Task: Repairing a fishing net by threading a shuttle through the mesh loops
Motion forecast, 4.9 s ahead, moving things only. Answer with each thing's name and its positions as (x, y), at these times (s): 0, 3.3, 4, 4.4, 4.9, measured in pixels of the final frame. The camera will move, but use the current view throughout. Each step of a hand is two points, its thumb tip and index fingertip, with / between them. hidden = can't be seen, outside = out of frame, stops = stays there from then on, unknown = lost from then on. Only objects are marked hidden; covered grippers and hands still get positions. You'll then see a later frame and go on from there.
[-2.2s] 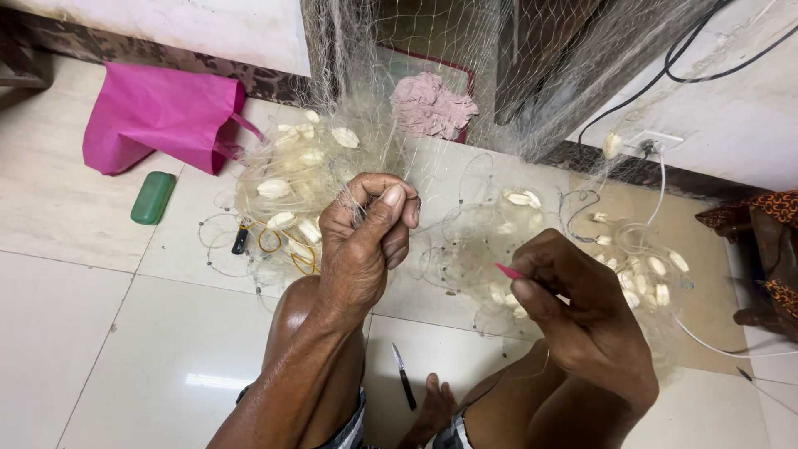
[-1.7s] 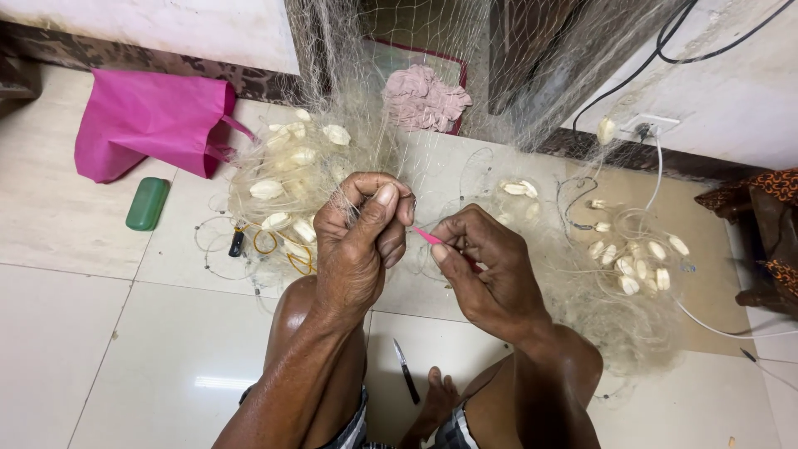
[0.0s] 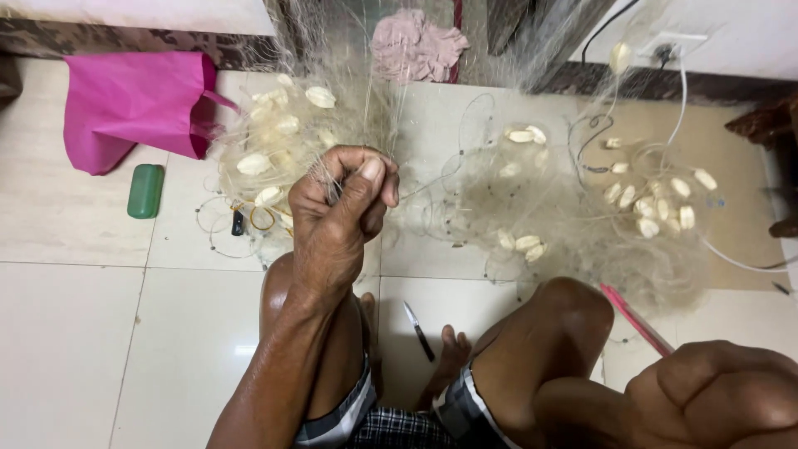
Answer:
pink netting shuttle: (642, 327) (533, 271) (561, 344) (718, 277) hidden
clear nylon fishing net: (337, 131) (327, 201) (304, 168) (300, 166) (291, 166)
left hand: (374, 173)/(386, 173) (366, 191)/(379, 191) (345, 189)/(357, 186) (343, 198)/(354, 193) (333, 198)/(344, 195)
right hand: (681, 387)/(679, 414) (521, 382)/(593, 411) outside (773, 300)/(750, 296) unknown

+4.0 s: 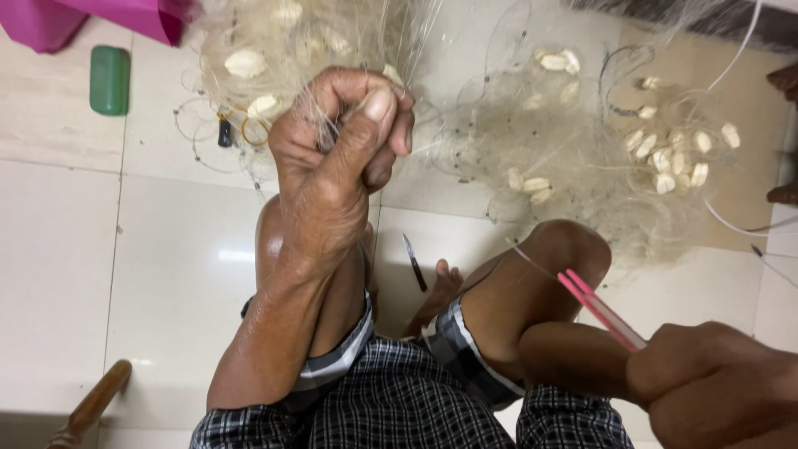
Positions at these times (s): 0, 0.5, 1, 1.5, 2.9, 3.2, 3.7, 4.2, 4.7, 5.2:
pink netting shuttle: (611, 319) (753, 246) hidden hidden (634, 110) (671, 51) (695, 0) (682, 5) (674, 12) (670, 13)
clear nylon fishing net: (324, 62) (316, 59) (303, 58) (293, 59) (315, 61) (320, 66) (328, 73) stops
left hand: (382, 103)/(397, 99) (374, 116)/(388, 109) (360, 114)/(374, 111) (354, 112)/(365, 106) (367, 114)/(385, 114) (374, 118)/(391, 118) (385, 131)/(398, 129) (390, 134)/(395, 130) (374, 125)/(383, 130) (380, 131)/(395, 113)
right hand: (646, 441)/outside outside/(783, 270) unknown

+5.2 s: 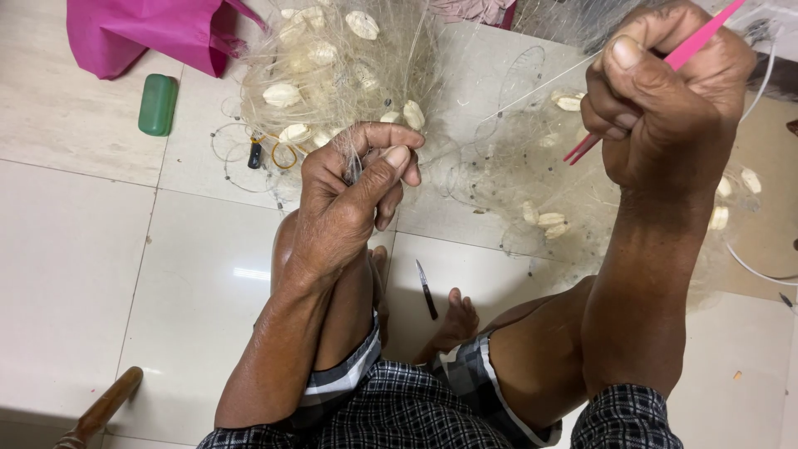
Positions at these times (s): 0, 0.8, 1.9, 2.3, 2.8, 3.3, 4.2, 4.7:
pink netting shuttle: (671, 62) (500, 268) (399, 382) (318, 370) (351, 317) (353, 302) (357, 274) (357, 274)
small black-handled knife: (426, 291) (426, 291) (426, 291) (426, 291) (420, 282) (416, 276) (447, 266) (454, 232)
clear nylon fishing net: (352, 107) (341, 103) (346, 109) (322, 124) (325, 120) (310, 113) (309, 106) (317, 111)
left hand: (399, 158)/(413, 141) (415, 179)/(408, 134) (410, 196)/(426, 158) (440, 219)/(404, 142) (395, 240)/(415, 140) (341, 224)/(404, 137) (321, 159)/(386, 143) (326, 172)/(397, 149)
right hand: (626, 44)/(624, 56) (525, 210)/(493, 222) (443, 265)/(426, 265) (385, 308)/(382, 319) (388, 281)/(385, 295) (412, 283)/(431, 276) (474, 243)/(479, 243) (493, 209)/(467, 218)

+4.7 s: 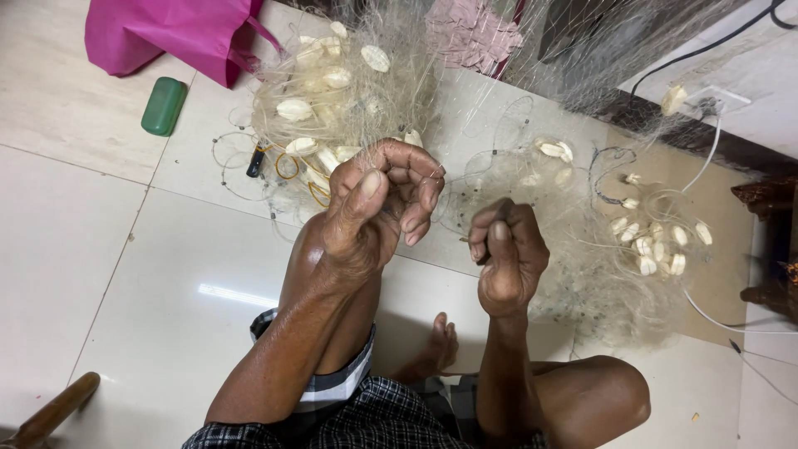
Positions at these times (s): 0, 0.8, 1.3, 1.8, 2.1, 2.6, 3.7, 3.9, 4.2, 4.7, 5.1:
pink netting shuttle: (389, 266) (389, 266) (389, 266) (389, 266) (389, 266) (389, 266) hidden hidden hidden (452, 300) (489, 320)
small black-handled knife: (496, 220) (495, 193) (483, 186) (470, 179) hidden hidden (422, 332) (436, 326) stops
clear nylon fishing net: (372, 125) (379, 131) (382, 135) (381, 134) (382, 135) (385, 135) (384, 133) (389, 133) (394, 133) (379, 117) (373, 113)
left hand: (376, 174)/(430, 163) (407, 209)/(438, 169) (417, 220)/(443, 174) (416, 218)/(446, 177) (442, 205)/(453, 201) (418, 221)/(453, 191) (457, 249)/(451, 172) (465, 253)/(454, 173) (463, 245)/(451, 170) (417, 203)/(425, 151) (407, 197)/(420, 146)
right hand: (503, 223)/(477, 230) (478, 202)/(457, 207) (440, 193)/(449, 195) (472, 185)/(451, 221) (472, 181)/(444, 212) (471, 197)/(450, 227) (425, 296)/(430, 290) (407, 288)/(409, 267) (380, 327)/(381, 284) (465, 292)/(458, 292) (501, 301)/(487, 320)

